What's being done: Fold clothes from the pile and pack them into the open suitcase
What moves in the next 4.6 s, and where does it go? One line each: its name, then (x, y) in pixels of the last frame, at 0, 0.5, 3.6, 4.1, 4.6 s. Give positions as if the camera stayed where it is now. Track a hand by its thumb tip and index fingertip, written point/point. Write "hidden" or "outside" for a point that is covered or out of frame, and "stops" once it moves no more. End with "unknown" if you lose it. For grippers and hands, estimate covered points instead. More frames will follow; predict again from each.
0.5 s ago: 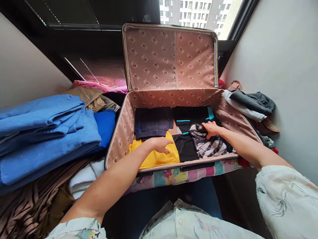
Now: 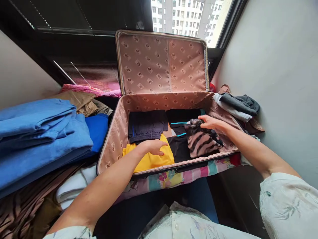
black and white patterned garment: (219, 124) (246, 97) (255, 99) stops
navy shorts with blue stripe: (147, 125) (147, 125) (227, 157) (224, 155) (224, 154)
black shorts with teal trim: (184, 119) (184, 119) (184, 119) (190, 122) (192, 118)

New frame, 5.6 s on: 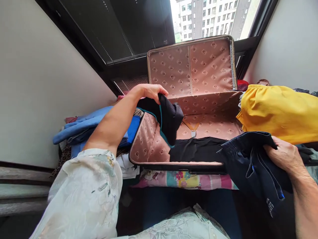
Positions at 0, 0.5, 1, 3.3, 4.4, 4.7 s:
navy shorts with blue stripe: (253, 167) (256, 171) (252, 170) (257, 174) (253, 166) (255, 167)
black shorts with teal trim: (165, 118) (174, 122) (182, 126) (175, 125) stops
right hand: (264, 143)/(261, 143) (264, 144)/(263, 145) (264, 143)/(261, 144) (266, 145)/(268, 148) stops

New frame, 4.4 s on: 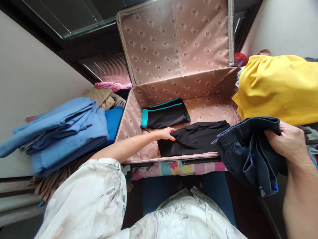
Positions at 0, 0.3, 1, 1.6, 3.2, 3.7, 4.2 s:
navy shorts with blue stripe: (248, 153) (250, 153) (254, 155) (252, 156) (159, 139) (162, 139) (157, 140)
black folded pants: (194, 139) (195, 139) (199, 139) (202, 138) (210, 136) stops
left hand: (175, 141)/(177, 136) (205, 147)/(212, 134) (227, 146)/(229, 147) (199, 145)/(205, 135) unknown
right hand: (266, 130)/(269, 131) (266, 130)/(268, 132) (266, 128)/(267, 132) (267, 130)/(266, 131) (174, 140)/(172, 128) (170, 138)/(168, 130) (168, 143)/(167, 137)

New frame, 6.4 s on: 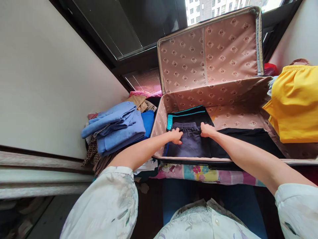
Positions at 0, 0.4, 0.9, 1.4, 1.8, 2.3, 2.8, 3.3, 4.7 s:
yellow shorts: (295, 104) (295, 104) (295, 104) (295, 104) (295, 104) (316, 105) (271, 90) (228, 166) (245, 168)
black shorts with teal trim: (189, 116) (191, 117) (193, 117) (189, 117) (179, 119) stops
left hand: (186, 137)/(183, 131) (175, 117)/(175, 111) (176, 110)/(175, 105) (187, 121)/(184, 116) (189, 127)/(189, 125) (200, 139)/(202, 134) (242, 94)/(236, 78) (210, 170)/(213, 130) (186, 133)/(187, 110)
right hand: (201, 136)/(200, 127) (214, 117)/(217, 117) (210, 113)/(212, 110) (194, 126)/(194, 119) (254, 84)/(257, 77) outside (308, 21)/outside (292, 149)/(275, 114) outside/(308, 99)

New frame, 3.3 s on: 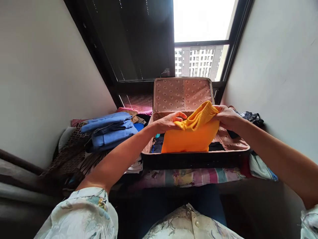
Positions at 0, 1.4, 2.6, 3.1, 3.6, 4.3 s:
yellow shorts: (191, 131) (196, 130) (201, 134) (201, 139) (203, 133) (203, 135)
left hand: (185, 130)/(187, 122) (176, 121)/(176, 112) (188, 143)/(189, 143) (206, 131)/(208, 127) (214, 132)/(214, 127) (206, 135)/(205, 131)
right hand: (205, 119)/(204, 114) (222, 117)/(216, 113) (218, 141)/(218, 144) unknown

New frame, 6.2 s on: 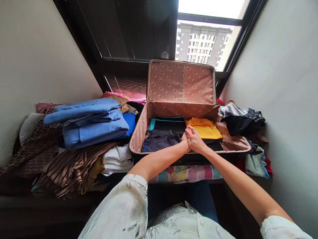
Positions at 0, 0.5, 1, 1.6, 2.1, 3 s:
black and white patterned garment: (241, 118) (241, 118) (241, 118) (236, 120) (237, 119) (200, 123)
right hand: (187, 139)/(182, 133) (187, 140)/(183, 135) (189, 136)/(186, 132) (249, 109)/(253, 109) (245, 112)/(248, 108) (212, 108)/(213, 104)

